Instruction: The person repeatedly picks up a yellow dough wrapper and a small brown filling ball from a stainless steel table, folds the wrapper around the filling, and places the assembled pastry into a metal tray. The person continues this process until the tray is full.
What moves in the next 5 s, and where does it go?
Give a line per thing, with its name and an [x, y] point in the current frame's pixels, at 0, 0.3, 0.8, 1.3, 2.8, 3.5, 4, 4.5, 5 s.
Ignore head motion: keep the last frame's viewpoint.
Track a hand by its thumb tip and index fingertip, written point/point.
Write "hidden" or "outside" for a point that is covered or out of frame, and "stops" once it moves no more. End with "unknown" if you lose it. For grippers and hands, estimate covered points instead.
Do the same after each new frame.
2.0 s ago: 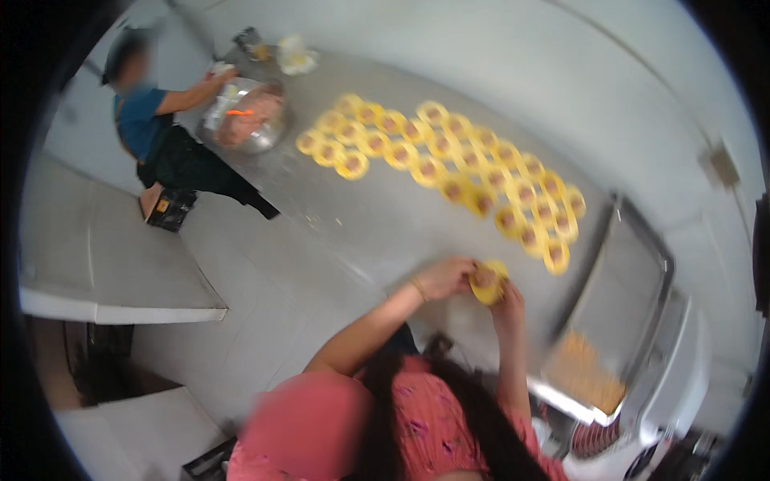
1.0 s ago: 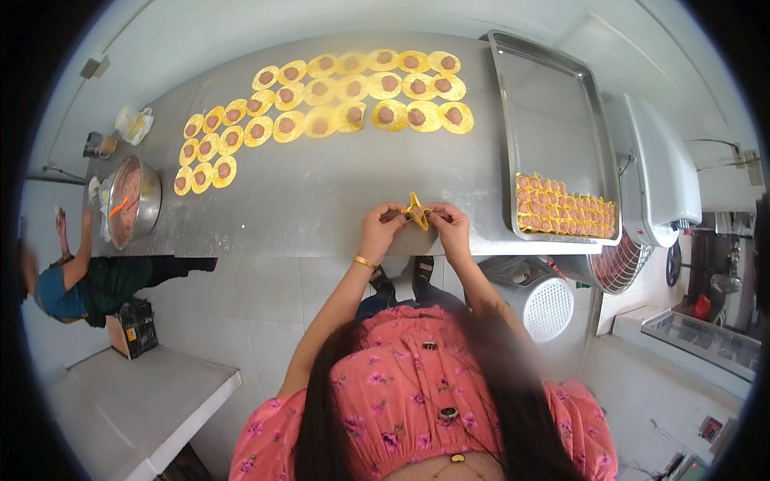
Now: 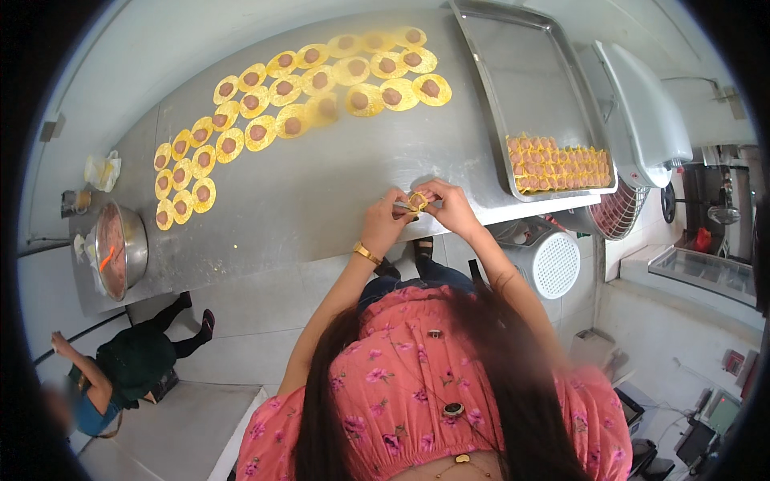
yellow wrapper with meat filling: [416, 202] [418, 205] [424, 210] [424, 210] [428, 192] [540, 138] [563, 140] stops
left hand: [413, 214]/[407, 201] [413, 217]/[409, 202] [419, 218]/[411, 208] [422, 216]/[414, 207] [423, 200]/[418, 188] [423, 195]/[422, 182] [430, 220]/[429, 208] [440, 217]/[439, 203] [403, 220]/[402, 206]
right hand: [424, 205]/[418, 190] [430, 208]/[421, 196] [432, 214]/[424, 201] [432, 215]/[426, 197] [435, 200]/[430, 181] [518, 151]/[518, 134] [547, 145]/[537, 135] [545, 144]/[535, 137] [546, 141]/[549, 145]

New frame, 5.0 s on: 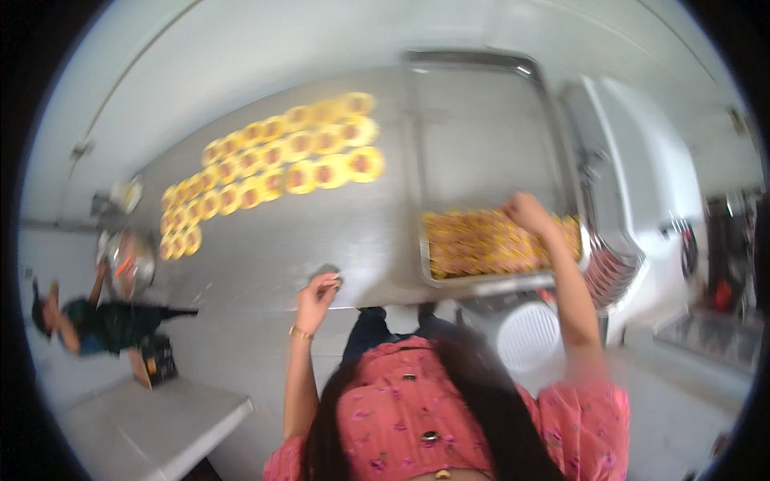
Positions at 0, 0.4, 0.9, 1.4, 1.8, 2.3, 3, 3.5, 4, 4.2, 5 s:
yellow wrapper with meat filling: [213, 152] [213, 152] [229, 154] [251, 180] [365, 259] [375, 262] [363, 253] [367, 263] [369, 272] [376, 276] [378, 278]
left hand: [332, 289]/[333, 276] [208, 190]/[208, 186] [220, 155]/[221, 158] [243, 179]/[254, 170] [346, 255]/[358, 248] [356, 267]/[361, 254] [358, 262]/[358, 256] [357, 269]/[355, 263] [366, 280]/[362, 266] [370, 284]/[368, 267] [376, 287]/[373, 272]
right hand: [505, 210]/[511, 214] [530, 197]/[518, 181] [422, 268]/[420, 252] [327, 244]/[326, 232] [382, 253]/[377, 251] [390, 267]/[390, 256] [375, 263]/[376, 250] [382, 270]/[379, 254] [382, 276]/[375, 262] [388, 280]/[381, 266] [387, 285]/[382, 269]

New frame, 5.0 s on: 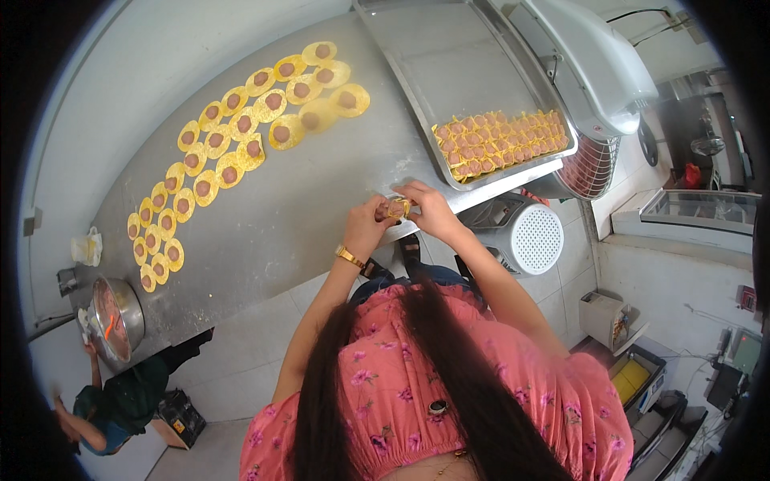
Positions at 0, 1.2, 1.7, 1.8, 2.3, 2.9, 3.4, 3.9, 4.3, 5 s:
yellow wrapper with meat filling: [397, 208] [402, 199] [400, 194] [401, 197] [401, 195] [398, 198] [402, 200] [402, 193] [401, 191] [395, 195]
left hand: [395, 220]/[387, 205] [397, 209]/[393, 191] [398, 207]/[391, 191] [398, 205]/[391, 190] [398, 206]/[390, 194] [396, 207]/[392, 192] [396, 206]/[393, 190] [397, 203]/[395, 186] [398, 200]/[394, 184] [390, 203]/[392, 186]
right hand: [406, 214]/[397, 197] [412, 204]/[406, 186] [405, 199]/[399, 185] [409, 200]/[404, 185] [410, 200]/[400, 186] [409, 201]/[400, 189] [410, 206]/[406, 188] [411, 197]/[409, 187] [411, 193]/[407, 181] [403, 196]/[395, 184]

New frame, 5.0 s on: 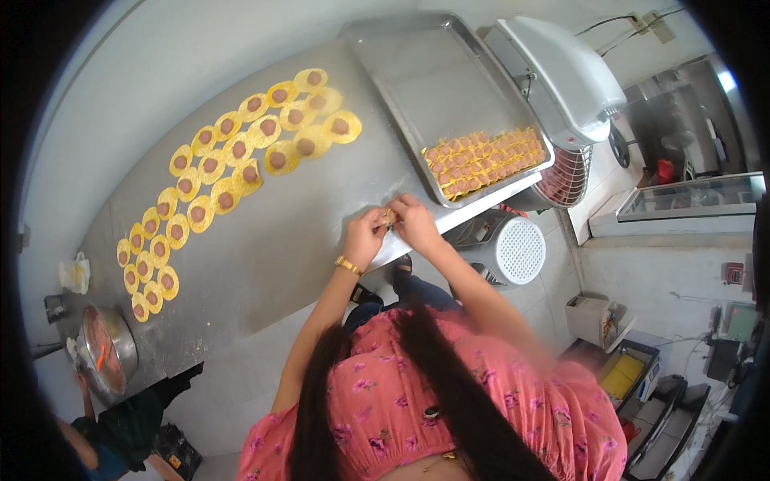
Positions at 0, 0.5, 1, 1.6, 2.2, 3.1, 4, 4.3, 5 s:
yellow wrapper with meat filling: [389, 218] [491, 121] [487, 133] [488, 136] [487, 135] hidden [485, 135] stops
yellow wrapper with meat filling: [312, 79] [312, 79] [312, 79] [312, 79] [312, 79] [312, 83] [370, 186] [378, 209] [369, 196]
left hand: [384, 225]/[385, 208] [367, 230]/[365, 216] [392, 238]/[386, 224] [392, 235]/[387, 221] [386, 234]/[381, 221] [248, 240]/[242, 227] [351, 193]/[353, 184] [362, 226]/[357, 213] [360, 208]/[357, 202]
right hand: [396, 218]/[388, 206] [481, 127]/[476, 119] [476, 139]/[470, 136] [476, 141]/[466, 136] [474, 138]/[459, 137] [330, 84]/[329, 77] [387, 173]/[384, 170] [398, 201]/[393, 193] [384, 196]/[378, 182]

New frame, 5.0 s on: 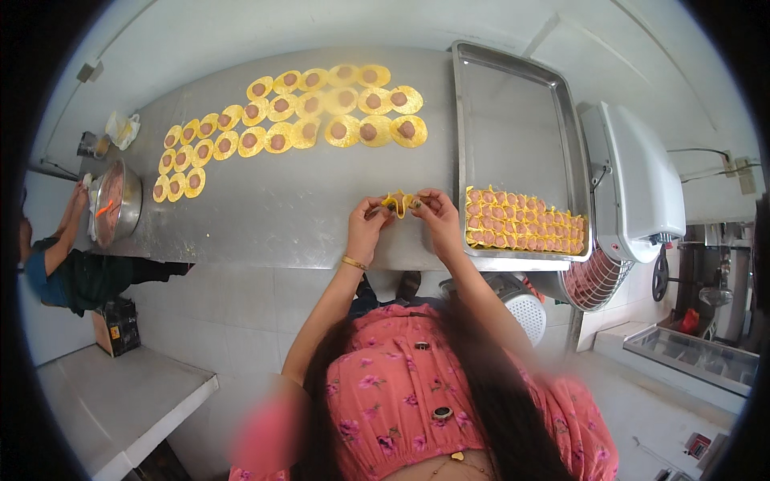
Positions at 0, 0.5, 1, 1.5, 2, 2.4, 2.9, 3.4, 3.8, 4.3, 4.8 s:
yellow wrapper with meat filling: [399, 202] [394, 213] [395, 225] [402, 231] [405, 231] [407, 228] stops
left hand: [388, 210]/[389, 203] [381, 222]/[380, 211] [388, 235]/[386, 220] [398, 242]/[397, 228] [400, 239]/[398, 225] [402, 238]/[400, 226] [405, 235]/[401, 227] [403, 236]/[403, 221] stops
right hand: [414, 210]/[415, 195] [412, 222]/[407, 208] [409, 232]/[403, 218] [413, 241]/[407, 223] [416, 240]/[411, 223] [414, 237]/[410, 220] stops

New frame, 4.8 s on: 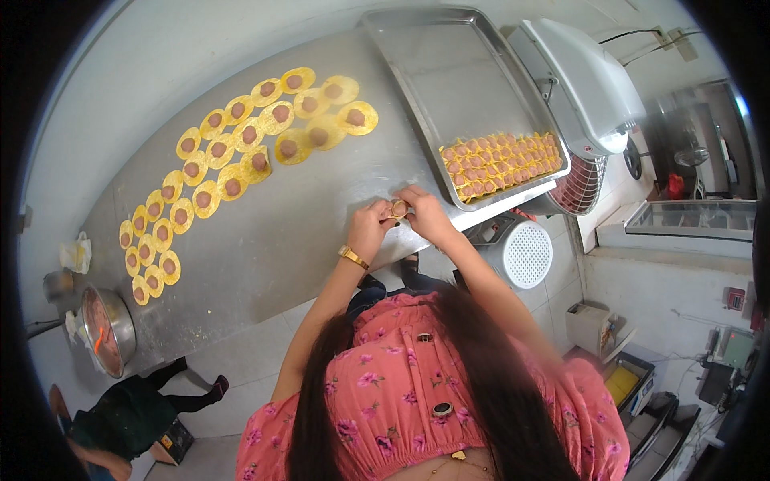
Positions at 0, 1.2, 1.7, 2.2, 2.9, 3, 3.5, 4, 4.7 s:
yellow wrapper with meat filling: [398, 209] [398, 205] [505, 129] [510, 138] [495, 138] hidden hidden hidden hidden
yellow wrapper with meat filling: [296, 81] [296, 81] [296, 81] [296, 81] [296, 81] [296, 81] [294, 85] [331, 125] [378, 212]
left hand: [394, 220]/[390, 207] [378, 226]/[377, 214] [388, 244]/[382, 233] [404, 243]/[398, 231] [364, 251]/[360, 241] [353, 253]/[349, 244] [293, 315]/[286, 307] [304, 185]/[309, 176] [355, 221]/[359, 209]
right hand: [404, 213]/[397, 198] [403, 206]/[393, 197] [503, 129]/[496, 124] [510, 142]/[496, 136] [470, 97]/[457, 91] [420, 83]/[409, 78] [312, 78]/[314, 78] [351, 116]/[338, 115] [395, 216]/[391, 203]

